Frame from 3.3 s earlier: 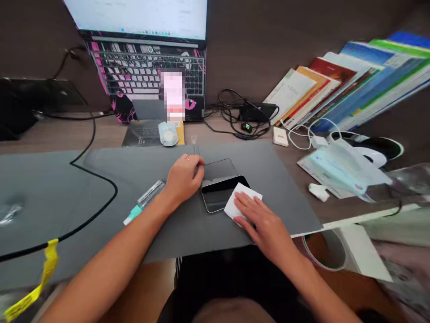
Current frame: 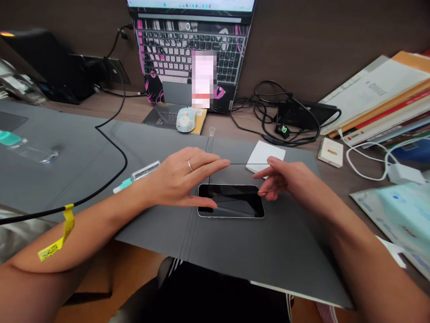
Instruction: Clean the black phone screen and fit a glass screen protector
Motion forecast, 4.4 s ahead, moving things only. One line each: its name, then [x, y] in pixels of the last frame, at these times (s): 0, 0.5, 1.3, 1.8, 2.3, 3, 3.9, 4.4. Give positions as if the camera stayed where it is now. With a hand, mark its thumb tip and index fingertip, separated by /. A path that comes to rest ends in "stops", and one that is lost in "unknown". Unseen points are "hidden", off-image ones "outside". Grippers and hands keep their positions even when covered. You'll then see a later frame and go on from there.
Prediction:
clear glass screen protector: [235, 175] [238, 188] [237, 201] [233, 200] stops
left hand: [218, 205]/[234, 163] [219, 209]/[223, 170] [209, 219]/[205, 188] [207, 219]/[202, 189] [207, 217]/[201, 191] [207, 217]/[201, 190] [207, 216]/[201, 191] [206, 204]/[200, 192]
right hand: [262, 155]/[255, 180] [260, 175]/[253, 161] [253, 219]/[241, 179] [250, 218]/[238, 180] [248, 219]/[239, 184] [249, 217]/[238, 183] [248, 209]/[237, 183] [247, 208]/[238, 184]

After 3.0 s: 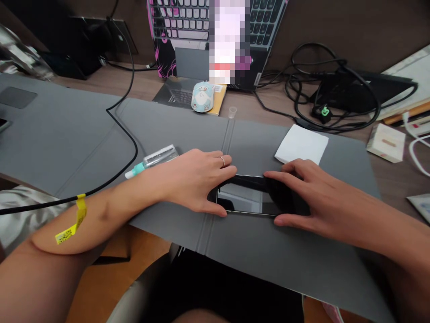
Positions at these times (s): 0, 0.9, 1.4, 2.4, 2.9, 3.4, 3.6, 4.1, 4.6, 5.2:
left hand: [227, 212]/[220, 181] [227, 211]/[220, 182] [226, 197]/[219, 183] [227, 200]/[221, 184] stops
right hand: [276, 216]/[265, 175] [277, 207]/[263, 176] [277, 206]/[264, 176] [277, 207]/[267, 176] [277, 207]/[266, 176] [274, 202]/[251, 192] [265, 200]/[239, 195] [254, 206]/[236, 197] [278, 199]/[283, 214] [291, 201]/[296, 216]

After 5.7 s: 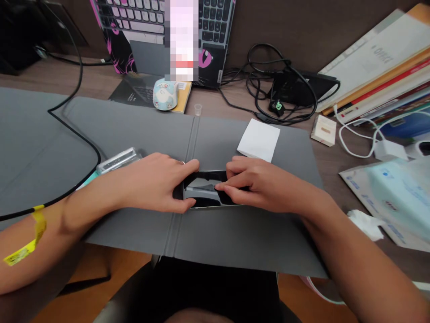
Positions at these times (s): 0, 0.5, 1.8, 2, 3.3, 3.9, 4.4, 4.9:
black smartphone: [218, 189] [220, 188] [218, 187] [221, 187] [219, 188] [210, 187] [193, 186] [224, 181]
clear glass screen protector: [218, 189] [220, 188] [218, 187] [221, 187] [219, 188] [210, 187] [193, 186] [224, 181]
folded white wipe: [259, 141] [259, 141] [259, 141] [259, 141] [235, 171] [230, 185] [201, 185] [187, 190]
left hand: [193, 198]/[190, 178] [192, 196]/[190, 178] [190, 202]/[187, 180] [191, 203]/[189, 179] [191, 203]/[191, 179] [192, 203]/[188, 178] [191, 206]/[190, 176] [189, 210]/[189, 177]
right hand: [224, 189]/[236, 201] [251, 184]/[254, 196] [221, 164]/[209, 161] [244, 147]/[245, 135] [241, 177]/[245, 185] [228, 188]/[236, 198] [204, 187]/[210, 193] [190, 196]/[194, 201]

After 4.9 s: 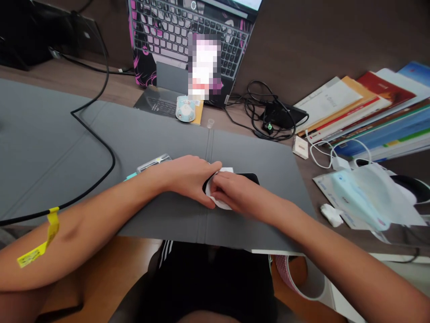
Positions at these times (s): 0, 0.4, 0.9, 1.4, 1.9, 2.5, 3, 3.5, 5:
black smartphone: [243, 182] [230, 189] [226, 187] [233, 188] [220, 193] [229, 189] [228, 191] [224, 191] [228, 191]
clear glass screen protector: [243, 182] [230, 189] [226, 187] [233, 188] [220, 193] [229, 189] [228, 191] [224, 191] [228, 191]
folded white wipe: [220, 188] [248, 192] [236, 192] [263, 189] [228, 179] [229, 180] [234, 180] [238, 178] [244, 176]
right hand: [215, 194]/[219, 198] [244, 193]/[251, 200] [228, 196]/[232, 202] [256, 187]/[261, 194] [221, 178]/[225, 183] [219, 182]/[223, 188] [223, 183]/[226, 189] [229, 180]/[231, 185] [233, 178]/[235, 183]

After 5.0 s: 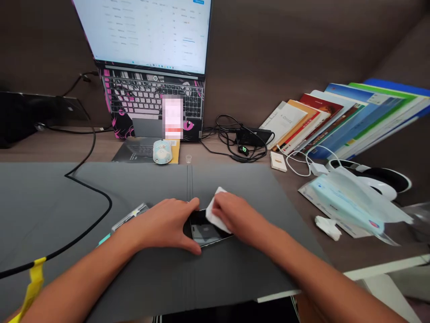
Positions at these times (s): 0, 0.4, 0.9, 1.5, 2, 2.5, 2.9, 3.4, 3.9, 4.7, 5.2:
black smartphone: [210, 227] [211, 229] [216, 224] [213, 226] [227, 220] [213, 225] [215, 224] [210, 229] [217, 223] stops
clear glass screen protector: [210, 227] [211, 229] [216, 224] [213, 226] [227, 220] [213, 225] [215, 224] [210, 229] [217, 223] stops
folded white wipe: [218, 209] [206, 212] [243, 225] [227, 204] [200, 218] [232, 234] [237, 215] [197, 216] [235, 207] [227, 197] [221, 198]
left hand: [201, 251]/[187, 222] [201, 252]/[188, 219] [203, 250]/[183, 221] [202, 249]/[182, 222] [198, 257]/[180, 228] [198, 257]/[177, 226] [199, 249]/[178, 226] [200, 246]/[183, 223] [200, 245]/[178, 226] [196, 241]/[181, 221] [196, 238]/[185, 217]
right hand: [215, 210]/[217, 215] [203, 212]/[205, 218] [240, 220]/[246, 231] [223, 203]/[224, 211] [184, 240]/[188, 236] [227, 232]/[230, 242] [232, 211]/[236, 219] [194, 213]/[199, 217] [230, 202]/[236, 206] [223, 200]/[230, 205] [219, 200]/[222, 206]

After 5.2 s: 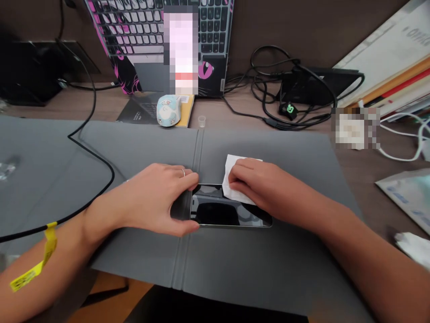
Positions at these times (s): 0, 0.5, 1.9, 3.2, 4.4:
black smartphone: [229, 207] [228, 206] [221, 205] [232, 200] [225, 198]
clear glass screen protector: [229, 207] [228, 206] [221, 205] [232, 200] [225, 198]
folded white wipe: [237, 179] [252, 159] [250, 211] [207, 207] [215, 223]
left hand: [196, 221]/[187, 194] [201, 224]/[204, 187] [203, 221]/[203, 187] [203, 245]/[194, 195] [196, 250]/[203, 189]
right hand: [233, 182]/[237, 190] [250, 157]/[250, 164] [243, 209]/[255, 218] [211, 219]/[205, 226] [213, 229]/[217, 238]

